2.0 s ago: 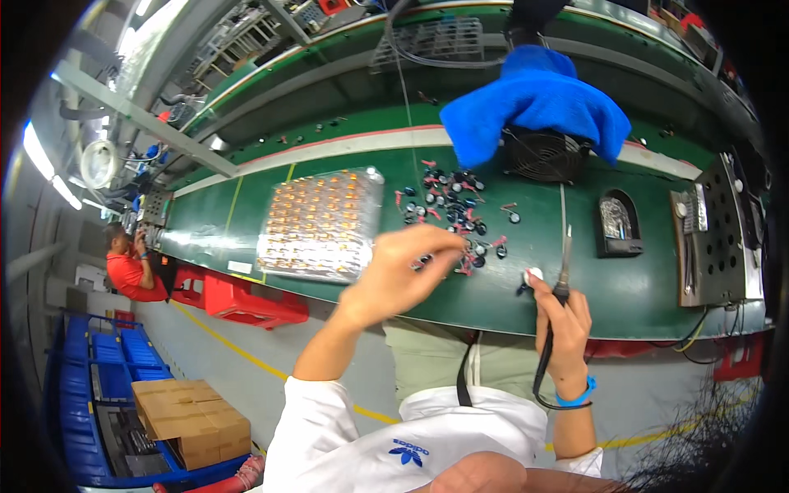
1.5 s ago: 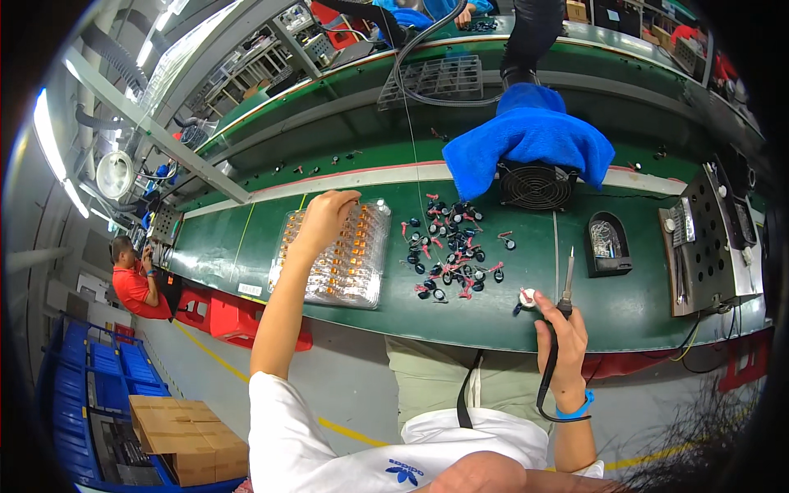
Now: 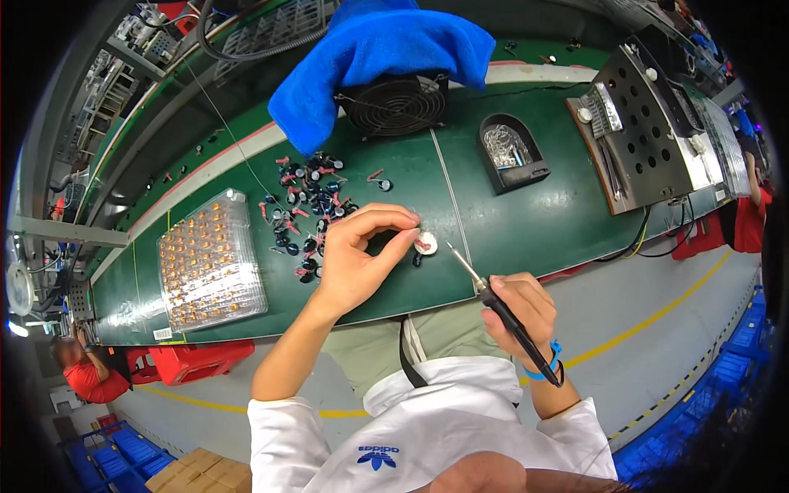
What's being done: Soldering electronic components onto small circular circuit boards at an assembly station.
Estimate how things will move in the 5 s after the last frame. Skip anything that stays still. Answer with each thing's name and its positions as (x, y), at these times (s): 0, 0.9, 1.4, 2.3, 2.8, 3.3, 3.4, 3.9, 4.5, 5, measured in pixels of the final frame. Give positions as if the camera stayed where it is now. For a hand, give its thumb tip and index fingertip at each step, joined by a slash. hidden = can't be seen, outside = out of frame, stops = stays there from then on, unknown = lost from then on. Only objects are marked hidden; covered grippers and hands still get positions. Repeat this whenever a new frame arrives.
black-handled soldering iron: (496, 303) (481, 305) (488, 305) (489, 302) (534, 226) (501, 225) (500, 228) (500, 232) stops
small round component with red lead: (420, 251) (420, 251) (420, 251) (420, 251) (342, 223) hidden hidden hidden hidden hidden
tiny orange circuit piece: (418, 227) (421, 243) (418, 242) (420, 239) hidden hidden hidden hidden hidden hidden
left hand: (410, 236)/(412, 223) (415, 248)/(419, 238) (415, 252)/(418, 223) (416, 248)/(419, 223) (322, 236)/(322, 221) (243, 120)/(231, 112) (246, 127)/(238, 122) (232, 141)/(237, 134) (238, 139)/(240, 130) (249, 136)/(250, 129)
right hand: (479, 312)/(494, 283) (465, 310)/(480, 287) (472, 311)/(487, 286) (472, 311)/(487, 284) (523, 226)/(532, 191) (484, 235)/(489, 206) (483, 238)/(489, 209) (486, 237)/(491, 210) stops

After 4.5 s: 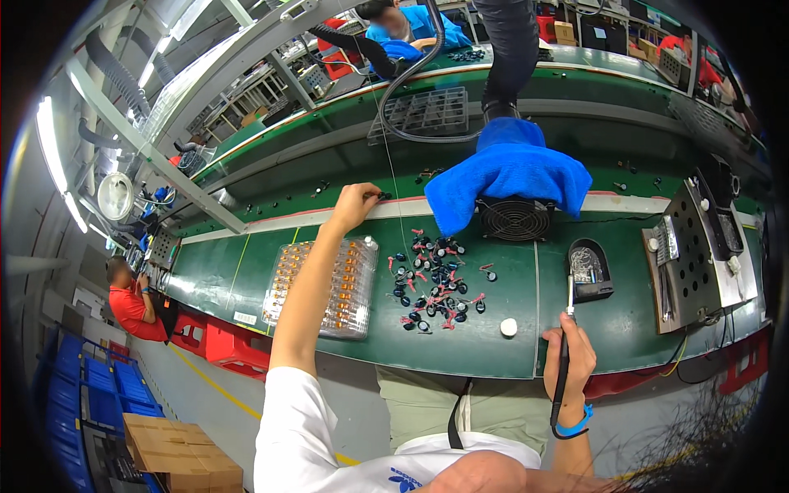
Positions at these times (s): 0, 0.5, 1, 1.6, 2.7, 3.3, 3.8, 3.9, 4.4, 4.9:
black-handled soldering iron: (567, 330) (566, 333) (565, 334) (569, 329) (528, 344) (545, 340) (544, 341) (544, 341) (547, 343) (554, 379)
small round component with red lead: hidden hidden (356, 193) (373, 191) (501, 329) stops
tiny orange circuit piece: hidden hidden hidden hidden hidden hidden hidden hidden (329, 244) (493, 292)
left hand: (375, 198)/(378, 191) (386, 200)/(388, 194) (352, 197)/(352, 182) (367, 191)/(371, 188) (489, 342)/(495, 335) (310, 251)/(315, 239) (311, 243)/(315, 234) (312, 242)/(316, 234) (324, 248)/(329, 240) (486, 300)/(492, 287)
right hand: (553, 334)/(564, 312) (555, 336)/(563, 313) (556, 336)/(564, 313) (559, 333)/(568, 311) (516, 353)/(515, 349) (520, 345)/(524, 338) (523, 347)/(523, 338) (524, 346)/(524, 338) (526, 348)/(526, 336) (533, 394)/(556, 353)

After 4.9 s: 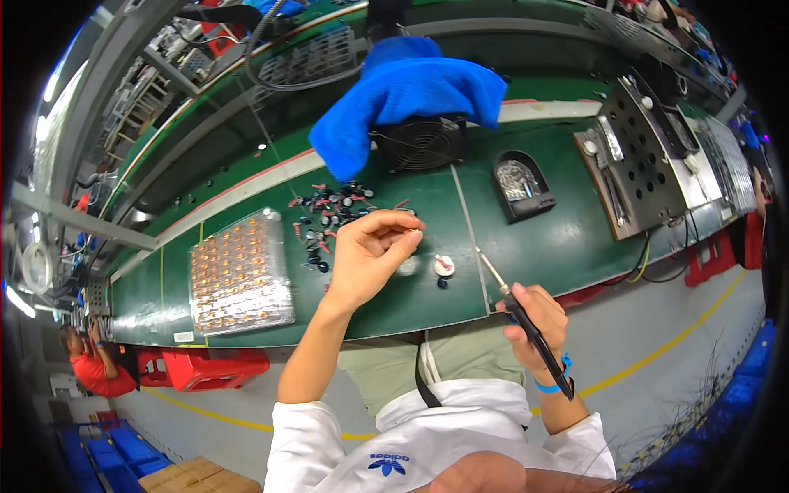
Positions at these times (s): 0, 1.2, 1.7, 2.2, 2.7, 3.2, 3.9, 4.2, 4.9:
black-handled soldering iron: (518, 313) (501, 323) (506, 317) (505, 319) (509, 316) (551, 252) (514, 253) (536, 266) (496, 275)
small round component with red lead: (443, 274) (443, 274) (443, 274) (443, 274) (443, 274) (416, 259) hidden hidden hidden
small round component with red lead: hidden hidden hidden hidden hidden hidden hidden (258, 180) (443, 268)
tiny orange circuit piece: (422, 230) (442, 262) (444, 262) (444, 263) (446, 261) hidden hidden hidden hidden
left hand: (416, 241)/(419, 225) (438, 269)/(444, 248) (438, 270)/(445, 248) (438, 271)/(445, 250) (440, 269)/(447, 248) (392, 261)/(397, 246) (244, 166)/(249, 153) (256, 183)/(252, 174) (437, 277)/(434, 269)
right hand: (499, 335)/(513, 284) (484, 329)/(500, 306) (491, 323)/(505, 303) (489, 325)/(504, 304) (493, 324)/(509, 301) (540, 248)/(547, 219) (504, 264)/(509, 236) (512, 274)/(517, 250) (474, 286)/(479, 286)

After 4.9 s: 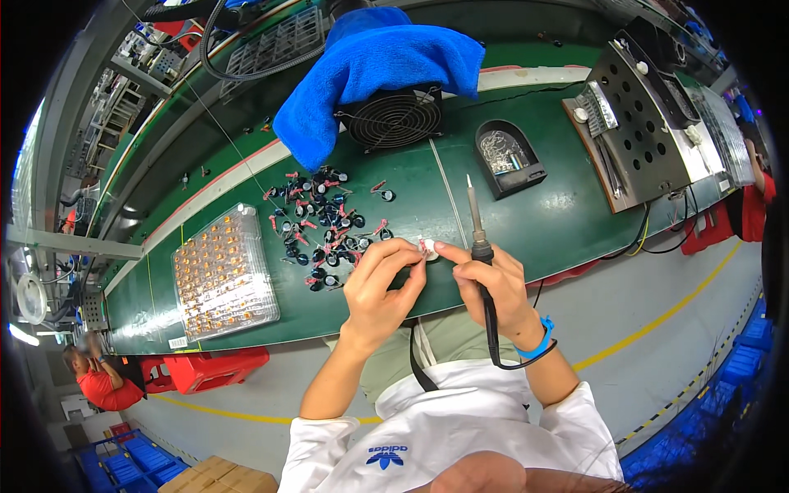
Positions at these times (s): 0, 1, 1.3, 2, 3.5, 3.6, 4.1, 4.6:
black-handled soldering iron: (482, 255) (471, 259) (502, 294) (488, 301) (498, 278) (498, 278) (504, 281) (508, 296)
tiny orange circuit piece: hidden hidden hidden hidden hidden hidden (211, 225) (375, 222)
left hand: (419, 260)/(415, 253) (370, 246)/(364, 231) (368, 244)/(369, 235) (409, 263)/(408, 257) (192, 242)/(192, 231) (193, 242)/(192, 233) (208, 230)/(208, 222) (365, 232)/(367, 214)
right hand: (459, 268)/(464, 269) (453, 281)/(444, 263) (482, 310)/(495, 269) (470, 302)/(480, 283) (480, 303)/(493, 256) (479, 303)/(491, 257) (480, 310)/(492, 262) (480, 323)/(497, 276)

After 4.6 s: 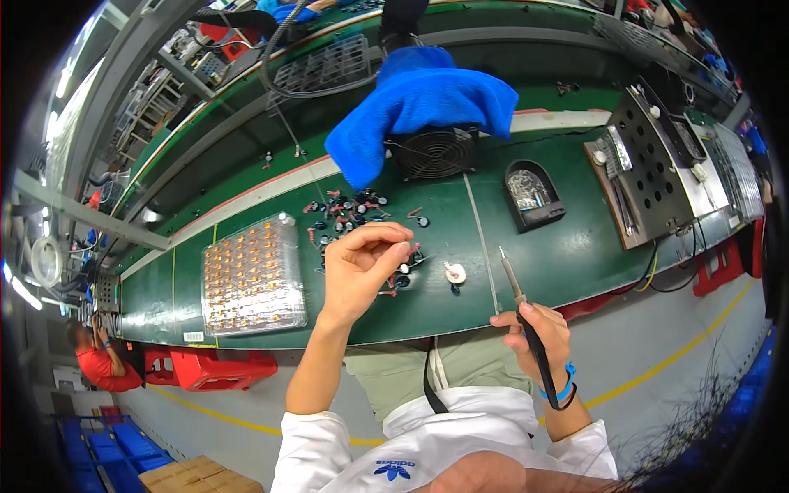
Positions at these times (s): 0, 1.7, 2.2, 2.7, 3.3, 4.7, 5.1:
black-handled soldering iron: (526, 319) (506, 330) stops
tiny orange circuit piece: (412, 244) (447, 274) stops
left hand: (401, 252)/(405, 235) (445, 278)/(445, 263) stops
right hand: (499, 344)/(518, 300) (485, 334)/(504, 312) (489, 335)/(508, 311) (489, 335)/(507, 310) (488, 336)/(505, 311) stops

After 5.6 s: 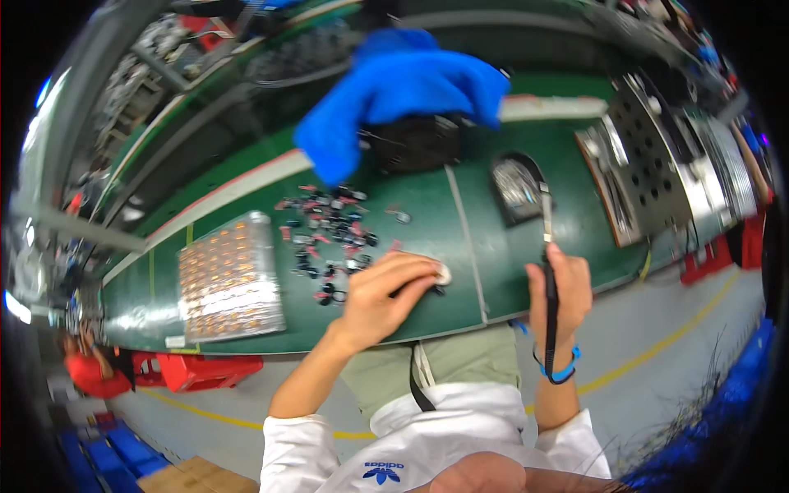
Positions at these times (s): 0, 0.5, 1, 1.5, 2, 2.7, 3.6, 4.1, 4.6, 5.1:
black-handled soldering iron: (549, 265) (554, 241) (552, 256) (550, 254) (550, 257) (550, 264) (497, 285) (487, 285) (514, 270) (517, 264)
small round component with red lead: (439, 282) (263, 171) hidden hidden hidden hidden hidden hidden hidden hidden
small round component with red lead: hidden hidden hidden hidden hidden (268, 208) (446, 277) (444, 284) stops
left hand: (430, 279)/(434, 266) (264, 180)/(264, 167) (363, 128)/(369, 118) (302, 178)/(301, 166) (259, 191)/(258, 181) (262, 215)/(259, 205) (434, 296)/(440, 290) (410, 301)/(408, 296) (203, 312)/(201, 302) (220, 304)/(193, 282)
right hand: (527, 266)/(544, 243) (540, 249)/(553, 218) (535, 260)/(549, 232) (537, 263)/(549, 236) (538, 265)/(549, 237) (522, 278)/(531, 255) (471, 293)/(471, 288) (471, 299)/(461, 286) (495, 281)/(490, 259) (500, 278)/(499, 253)

